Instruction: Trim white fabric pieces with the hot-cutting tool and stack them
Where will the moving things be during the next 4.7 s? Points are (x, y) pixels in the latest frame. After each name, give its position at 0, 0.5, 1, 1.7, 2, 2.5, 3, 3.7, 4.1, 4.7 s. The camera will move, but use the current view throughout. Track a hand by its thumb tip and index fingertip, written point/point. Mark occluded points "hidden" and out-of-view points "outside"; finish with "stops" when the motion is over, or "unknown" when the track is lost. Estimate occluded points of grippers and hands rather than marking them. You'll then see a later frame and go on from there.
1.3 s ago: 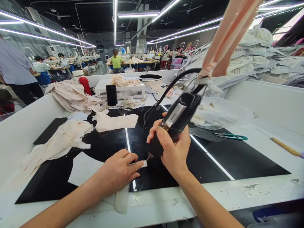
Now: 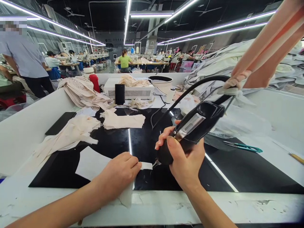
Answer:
black hot-cutting tool: (189, 132) (188, 133) (173, 125) (181, 126) (184, 127) (178, 127) (181, 130) (183, 138) (183, 140) (179, 129)
white fabric piece: (96, 165) (96, 165) (97, 165) (97, 165) (97, 164) (97, 165) (97, 164) (104, 157) (105, 157) (110, 162)
left hand: (132, 165)/(139, 169) (132, 167)/(140, 166) (135, 167)/(141, 165) (133, 167)/(141, 165) (132, 167)/(139, 165) (132, 167)/(139, 165) (128, 166)/(139, 164) (117, 167)/(128, 171) (124, 170)/(132, 167) (144, 203)/(140, 173)
right hand: (166, 133)/(175, 125) (165, 135)/(174, 127) (151, 127)/(160, 125) (158, 128)/(168, 126) (158, 129)/(169, 123) (155, 130)/(166, 124) (157, 131)/(167, 128) (153, 139)/(168, 137) (152, 140)/(166, 138) (154, 132)/(164, 126)

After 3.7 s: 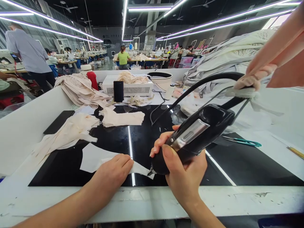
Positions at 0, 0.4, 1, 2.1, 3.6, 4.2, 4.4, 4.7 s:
black hot-cutting tool: (191, 138) (192, 139) (186, 128) (168, 124) (172, 119) (205, 134) (201, 134) (200, 137)
white fabric piece: (105, 158) (105, 158) (110, 163) (111, 163) (123, 165) (132, 171) (127, 156) (125, 160)
left hand: (118, 167)/(130, 171) (125, 170)/(134, 167) (147, 203)/(142, 173) (145, 209)/(143, 177) (106, 171)/(124, 166) (124, 170)/(128, 175) (132, 175)/(137, 183) (141, 180)/(143, 185)
right hand: (157, 139)/(174, 136) (157, 140)/(172, 137) (159, 132)/(169, 124) (144, 128)/(156, 123) (146, 123)/(159, 118) (172, 138)/(181, 126) (171, 139)/(179, 127) (168, 142)/(176, 129)

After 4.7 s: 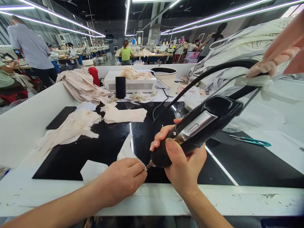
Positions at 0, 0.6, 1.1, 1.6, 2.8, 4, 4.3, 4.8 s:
black hot-cutting tool: hidden (169, 121) hidden hidden (152, 119) (141, 117) (140, 117) (135, 115)
white fabric piece: (125, 153) (124, 153) (125, 155) (132, 169) (132, 176) (125, 181) (123, 178) (127, 179)
left hand: (140, 172)/(142, 177) (134, 171)/(142, 169) (131, 175)/(142, 174) (135, 178)/(144, 175) (130, 178)/(133, 171) (129, 161)/(132, 162) (121, 155)/(129, 159) (114, 159)/(128, 163)
right hand: (164, 135)/(174, 123) (160, 136)/(172, 123) (158, 134)/(169, 122) (157, 132)/(168, 121) (149, 127)/(162, 118) (140, 126)/(153, 118) stops

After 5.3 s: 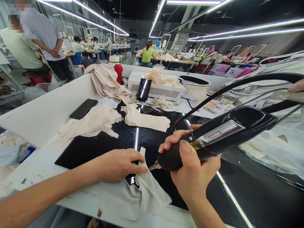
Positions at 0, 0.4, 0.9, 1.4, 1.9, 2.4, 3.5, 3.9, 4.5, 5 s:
black hot-cutting tool: (216, 136) (207, 132) (204, 133) (288, 156) stops
white fabric piece: (142, 191) (141, 191) (141, 191) (140, 184) outside (151, 125) (146, 121) (146, 121) (148, 120) (148, 120)
left hand: (132, 166)/(145, 173) (131, 166)/(146, 173) (133, 165)/(148, 170) (132, 156)/(137, 160) (156, 157)/(161, 168) (127, 110)/(131, 113) (138, 122)/(141, 118) (135, 116)/(135, 109) (96, 113)/(94, 109) (96, 119)/(95, 115)
right hand: (177, 135)/(191, 128) (174, 131)/(186, 125) (171, 129)/(183, 125) (232, 154)/(264, 151) (165, 153)/(138, 173) (153, 120)/(155, 124) (149, 121)/(151, 115) (143, 130)/(144, 124) (140, 143)/(132, 143) (135, 147)/(128, 150)

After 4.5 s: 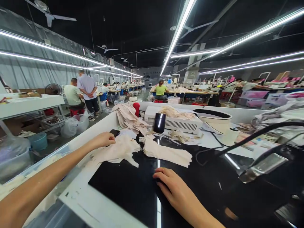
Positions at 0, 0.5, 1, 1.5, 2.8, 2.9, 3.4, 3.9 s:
white fabric piece: (119, 148) (118, 149) (118, 149) (117, 148) (113, 148) (115, 148) (152, 203) (164, 211)
left hand: (117, 142)/(116, 138) (117, 148)/(116, 144) (116, 145)/(114, 142) (116, 143)/(114, 142) (116, 135)/(114, 138) (118, 136)/(116, 139) (156, 178)/(150, 184) (166, 185)/(161, 190)
right hand: (160, 180)/(152, 179) (155, 184)/(147, 187) (155, 187)/(147, 190) (154, 187)/(147, 191) (151, 185)/(145, 185) (150, 182)/(144, 179) (142, 211)/(147, 210) (156, 225)/outside

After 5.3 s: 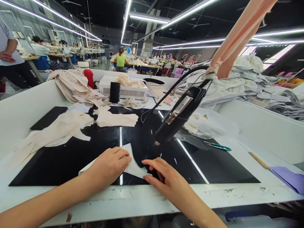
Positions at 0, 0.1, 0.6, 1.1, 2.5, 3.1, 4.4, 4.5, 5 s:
black hot-cutting tool: (181, 114) (181, 114) (181, 114) (181, 114) (161, 114) (161, 115) stops
white fabric piece: (130, 165) (130, 164) (131, 165) (133, 172) (94, 177) (91, 178) stops
left hand: (125, 163)/(129, 163) (126, 162)/(129, 163) (126, 162)/(129, 162) (127, 169)/(131, 171) (131, 169)/(130, 177) (132, 170)/(133, 172) (131, 169)/(135, 166) stops
right hand: (145, 176)/(139, 165) (144, 174)/(139, 173) (146, 178)/(142, 169) (160, 165)/(162, 164) (149, 120)/(154, 117) (146, 122)/(153, 113) (144, 120)/(153, 112) (146, 121)/(154, 112) (144, 122)/(152, 113)

